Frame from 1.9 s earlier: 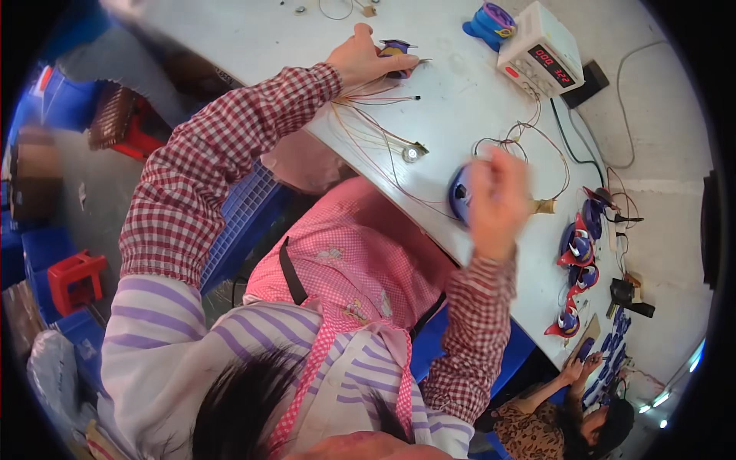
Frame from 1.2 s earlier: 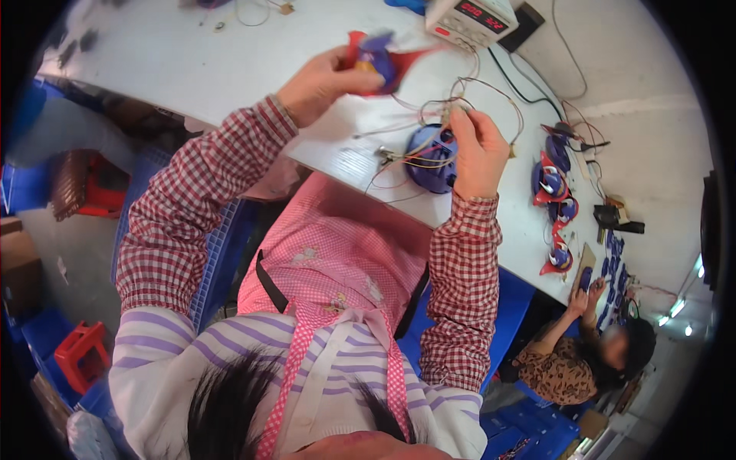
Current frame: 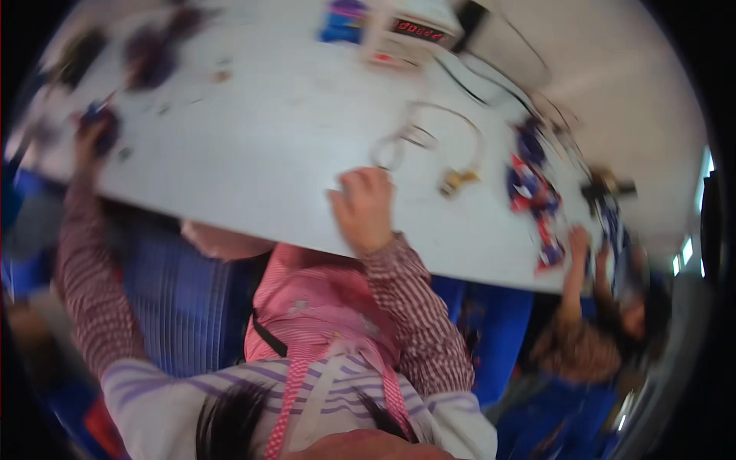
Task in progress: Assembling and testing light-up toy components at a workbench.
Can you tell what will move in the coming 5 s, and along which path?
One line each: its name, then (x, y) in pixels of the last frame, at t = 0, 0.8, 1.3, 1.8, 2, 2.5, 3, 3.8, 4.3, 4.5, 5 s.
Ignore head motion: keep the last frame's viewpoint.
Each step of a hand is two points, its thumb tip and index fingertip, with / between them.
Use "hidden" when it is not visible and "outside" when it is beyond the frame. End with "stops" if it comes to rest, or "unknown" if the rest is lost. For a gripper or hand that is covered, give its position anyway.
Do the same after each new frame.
purple toy head with red cape: (100, 127) (109, 88) stops
purple toy head with red cape: (527, 184) (527, 184) (503, 211) (535, 200) (582, 181) (493, 253) (330, 233) (344, 280) (374, 262) (376, 280) (201, 207)
round purple toy base: hidden hidden hidden (522, 202) (518, 197) (527, 216) (505, 217) (484, 275) (528, 268) (524, 255) (463, 265)
round purple toy base: hidden hidden hidden hidden hidden (535, 192) (505, 181) (499, 230) (507, 216) (495, 211) (495, 211)
green circuit board with wires: hidden hidden hidden hidden hidden (531, 262) (435, 259) (414, 301) (442, 310) (445, 305) (307, 280)
left hand: (104, 123)/(104, 113) (347, 230)/(367, 212) (498, 224)/(510, 183) (527, 221)/(535, 173) (570, 208)/(563, 164) (472, 288)/(493, 202) (312, 282)/(340, 172) (326, 297)/(351, 238) (352, 280)/(380, 225) (344, 280)/(379, 238) (176, 235)/(210, 166)
right hand: (338, 195)/(345, 182) (531, 203)/(529, 204) (509, 225)/(505, 220) (532, 198)/(525, 201) (533, 196)/(526, 199) (537, 213)/(530, 213) (538, 215)/(529, 207) (510, 257)/(499, 252) (530, 258)/(515, 244) (534, 248)/(519, 231) (495, 256)/(483, 242)

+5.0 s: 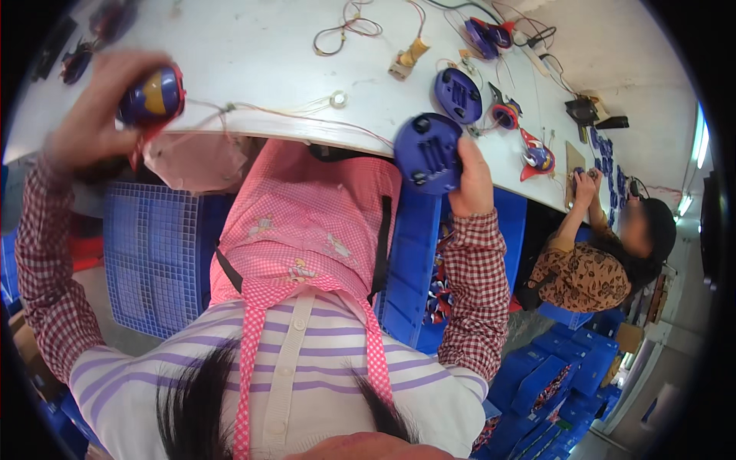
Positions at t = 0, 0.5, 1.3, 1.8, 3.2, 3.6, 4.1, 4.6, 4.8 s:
purple toy head with red cape: (153, 97) (152, 49) (183, 32) stops
round purple toy base: (429, 153) (366, 93) (361, 94) (354, 91) stops
wired battery test probe with tan handle: (408, 59) (408, 59) (429, 45) (365, 72) (360, 80) stops
green circuit board with wires: (228, 108) (140, 102) (151, 85) (159, 74) (159, 74) (159, 74) (159, 74) (198, 81) (202, 79)
small round speaker on yellow wires: (338, 100) (338, 100) (338, 100) hidden (262, 119) (261, 133) (266, 139) (281, 127) (282, 124)
left hand: (133, 136)/(162, 65) (145, 57)/(169, 25) (259, 45)/(266, 26) (332, 69)/(333, 61) (207, 187)/(207, 181) (245, 149)/(248, 150) (246, 146)/(251, 154) (199, 72)/(211, 60) (206, 77)/(214, 68)
right hand: (462, 141)/(449, 131) (386, 109)/(382, 112) (422, 43)/(430, 42) (363, 80)/(373, 63) (256, 120)/(251, 106) (251, 120)/(245, 119) (255, 129)/(247, 131) (259, 133)/(264, 119) (263, 127)/(265, 116)

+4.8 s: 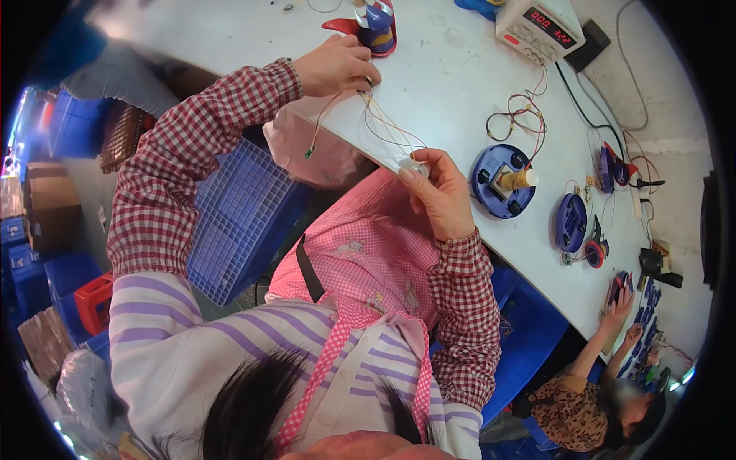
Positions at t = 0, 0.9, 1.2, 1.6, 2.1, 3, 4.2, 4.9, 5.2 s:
small round speaker on yellow wires: (416, 169) (446, 163) (452, 162) hidden hidden hidden (385, 185) stops
small tan and green switch board: (309, 152) (309, 152) (333, 156) (384, 164) (387, 165) (384, 167) (359, 158) (355, 152) (358, 161)
left hand: (363, 80)/(374, 75) (337, 127)/(334, 106) (335, 159)/(326, 148) (373, 151)/(372, 143) (382, 159)/(382, 152) (376, 159)/(377, 154) (367, 166)/(368, 160) stops
right hand: (408, 172)/(412, 159) (430, 155)/(435, 145) (437, 154)/(445, 141) (414, 171)/(414, 156) (396, 172)/(397, 163) (389, 172)/(390, 167) (394, 89)/(404, 78) (384, 93)/(392, 98) (393, 84)/(402, 83)

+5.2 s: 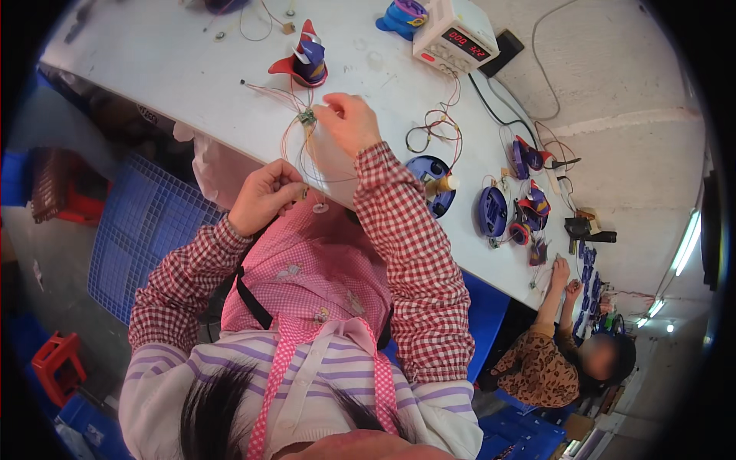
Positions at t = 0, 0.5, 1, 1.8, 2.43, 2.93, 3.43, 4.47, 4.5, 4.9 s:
green circuit board with wires: (306, 117) (306, 117) (306, 117) (293, 131) (298, 131) (295, 130) (297, 126) stops
small round speaker on yellow wires: (320, 208) (320, 208) (327, 218) (318, 228) (316, 229) (313, 228) (311, 226) (310, 218) (311, 219) hidden
small tan and green switch board: (304, 193) (304, 193) (292, 202) (273, 217) stops
left hand: (299, 190)/(299, 183) (296, 184)/(296, 180) (276, 176)/(276, 164) (295, 125)/(297, 118) (296, 131)/(295, 123) (297, 130)/(293, 125) (297, 128)/(297, 122) (288, 123)/(294, 118) (289, 123)/(295, 116) (330, 159)/(338, 119)
right hand: (317, 111)/(325, 108) (326, 233)/(325, 223) (320, 224)/(317, 217) (312, 230)/(311, 224) (310, 233)/(309, 226) (307, 232)/(306, 227) (304, 229)/(303, 225) (302, 221)/(300, 216) (303, 221)/(301, 215) (413, 235)/(423, 215)

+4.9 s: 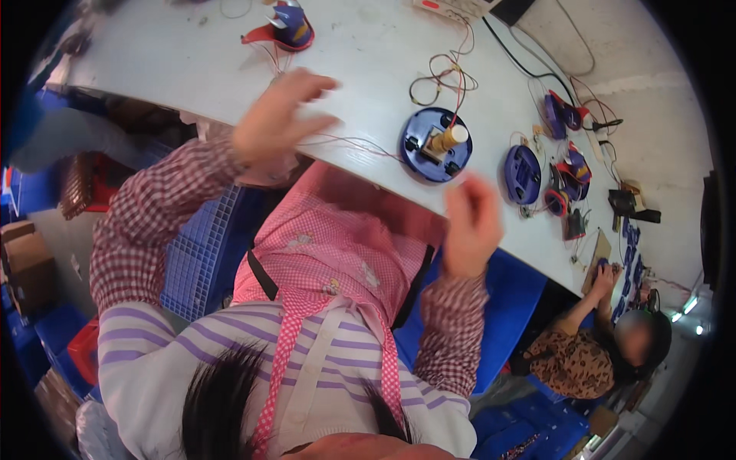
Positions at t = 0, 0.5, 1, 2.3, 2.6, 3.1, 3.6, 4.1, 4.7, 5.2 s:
small tan and green switch board: (236, 171) (236, 171) (236, 171) (236, 171) (233, 150) (216, 147) (221, 151) (229, 149) (225, 151) (246, 158)
left hand: (324, 115)/(330, 72) (428, 178)/(440, 107) (428, 177)/(441, 106) (247, 192)/(242, 174) (269, 170)/(259, 134) (257, 162)/(267, 142) (255, 157)/(280, 155) (261, 158)/(284, 157) (258, 165)/(279, 175) (258, 110)/(266, 94)
right hand: (423, 198)/(435, 174) (433, 144)/(443, 136) (446, 146)/(454, 134) (377, 166)/(381, 150) (289, 196)/(300, 176) (282, 169)/(282, 166) (272, 170)/(275, 159) (276, 172)/(273, 162) (274, 168)/(275, 158) (283, 171)/(283, 166)

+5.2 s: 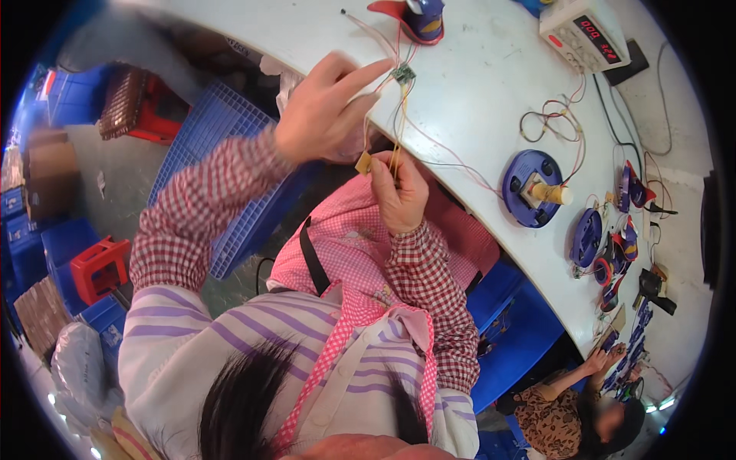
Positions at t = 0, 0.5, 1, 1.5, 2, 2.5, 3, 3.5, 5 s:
green circuit board with wires: (403, 74) (398, 77) (403, 78) (401, 75) (398, 81) (388, 70) (386, 70) (385, 65) (364, 62)
small round speaker on yellow wires: (393, 172) hidden hidden hidden hidden hidden hidden (366, 181) hidden
small tan and green switch board: (365, 163) (359, 163) (359, 159) (360, 157) (354, 155) (347, 155) (347, 158) (343, 157) (345, 148)
left hand: (366, 95)/(378, 80) (395, 71)/(401, 69) (396, 72)/(403, 68) (350, 132)/(355, 115) (401, 74)/(412, 68) (386, 71)/(395, 70) (381, 66)/(389, 61) (381, 66)/(386, 63) (334, 125)/(334, 95)
right hand: (372, 166)/(373, 160) (370, 161)/(368, 151) (372, 156)/(366, 149) (374, 154)/(369, 147) (367, 152)/(363, 146) (359, 151)/(354, 145) (362, 154)/(356, 149) (357, 153)/(347, 146) (360, 142)/(350, 139)

